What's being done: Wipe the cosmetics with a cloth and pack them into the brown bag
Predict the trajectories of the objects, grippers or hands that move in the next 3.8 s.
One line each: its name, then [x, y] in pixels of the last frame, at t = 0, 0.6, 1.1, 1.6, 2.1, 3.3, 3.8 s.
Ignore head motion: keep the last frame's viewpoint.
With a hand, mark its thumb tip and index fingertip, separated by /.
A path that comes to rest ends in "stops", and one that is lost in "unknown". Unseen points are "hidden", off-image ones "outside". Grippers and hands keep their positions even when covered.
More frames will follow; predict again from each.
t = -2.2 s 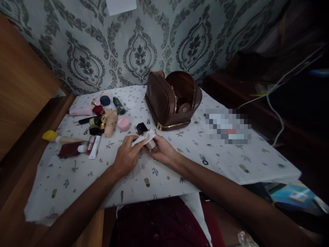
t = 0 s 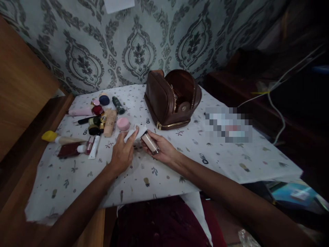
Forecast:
beige foundation bottle with black cap: [148, 141] [149, 133] [149, 139] [153, 131] [151, 134] [147, 139] [148, 138]
white wiping cloth: [135, 132] [154, 151] [138, 133] [150, 144] [152, 150] [139, 151] [139, 151]
left hand: [132, 143]/[137, 127] [144, 154]/[158, 150] [130, 142]/[137, 128] [141, 150]/[153, 142] [147, 155]/[150, 152] [148, 151]/[148, 147] [150, 152]/[150, 149]
right hand: [145, 130]/[143, 132] [148, 127]/[145, 132] [147, 130]/[143, 131] [153, 124]/[148, 126] [151, 126]/[142, 129] [151, 123]/[149, 128] [151, 123]/[150, 128]

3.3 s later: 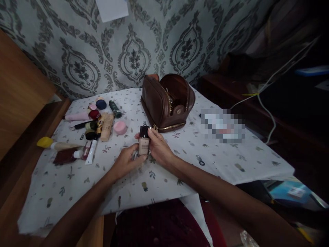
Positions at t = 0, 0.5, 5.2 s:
right hand: [147, 127]/[145, 132] [147, 126]/[147, 131] [184, 93]/[180, 89]

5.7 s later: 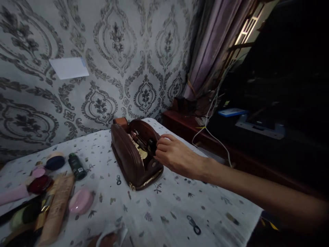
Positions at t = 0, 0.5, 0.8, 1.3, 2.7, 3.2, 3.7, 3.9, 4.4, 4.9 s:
white wiping cloth: hidden [109, 236] [105, 238] hidden hidden hidden outside [73, 246] outside [67, 246]
dark red bottle with white cap: hidden hidden outside outside outside outside outside [91, 220] stops
right hand: [154, 157]/[160, 160] [136, 241]/[146, 238] outside [90, 246]/outside outside outside outside outside/[87, 234] outside/[92, 233] outside/[93, 235]

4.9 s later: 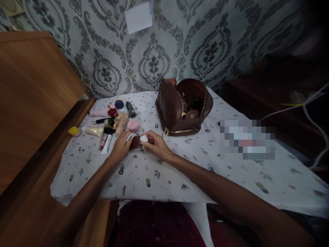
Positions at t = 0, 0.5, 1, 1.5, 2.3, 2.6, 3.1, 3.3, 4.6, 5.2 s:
white wiping cloth: [130, 137] [135, 143] [133, 144] [132, 144] [131, 143] [142, 143] [137, 142] [142, 142] [139, 140] [135, 149]
dark red bottle with white cap: [138, 141] [140, 141] [140, 140] [142, 143] [141, 141] [145, 140] [143, 139] [145, 140] [144, 138] [143, 142]
left hand: [132, 136]/[135, 137] [135, 151]/[138, 138] [135, 152]/[135, 139] [137, 149]/[140, 138] [131, 149]/[132, 136] [139, 148]/[142, 134] [140, 149]/[139, 135] [144, 149]/[142, 134] [144, 144]/[141, 130] [130, 154]/[135, 139]
right hand: [141, 142]/[142, 138] [140, 141]/[142, 138] [141, 141]/[141, 136] [144, 139]/[144, 137] [145, 138]/[143, 135] [145, 139]/[144, 138] [143, 139]/[148, 140] [143, 140]/[149, 140] [143, 139]/[144, 138] [139, 146]/[140, 141]

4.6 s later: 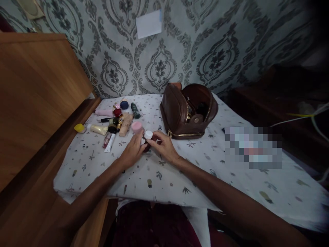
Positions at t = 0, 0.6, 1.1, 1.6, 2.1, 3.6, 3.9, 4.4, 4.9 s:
white wiping cloth: [142, 140] [138, 149] [148, 140] [130, 127] [137, 138] [189, 138] [190, 136] [191, 142] [196, 142]
dark red bottle with white cap: [147, 140] [146, 143] [151, 146] [141, 145] [144, 141] [220, 98] [211, 100] [204, 102] hidden
left hand: [147, 144]/[145, 131] [133, 154]/[139, 140] [144, 141]/[149, 137] [130, 126]/[134, 121] [147, 144]/[144, 136] [190, 134]/[188, 119] [194, 136]/[197, 125] [190, 140]/[197, 126] [196, 135]/[197, 126]
right hand: [147, 139]/[148, 139] [143, 146]/[144, 142] [143, 149]/[143, 144] [141, 154]/[138, 142] [145, 153]/[143, 142] [243, 80]/[236, 83] [223, 85]/[219, 84] [205, 97]/[201, 103] [206, 116]/[206, 117]

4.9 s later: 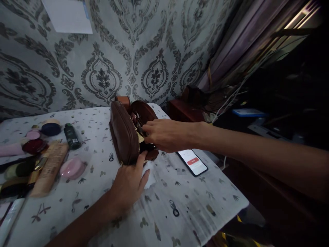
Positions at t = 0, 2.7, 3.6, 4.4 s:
white wiping cloth: [149, 177] [145, 164] [152, 151] [152, 138]
left hand: [148, 168]/[147, 153] [156, 161]/[161, 157] [141, 155]/[149, 151] [146, 144]/[151, 137]
right hand: [154, 143]/[154, 145] [167, 142]/[153, 127] [148, 141]/[155, 122] [148, 147]/[151, 132]

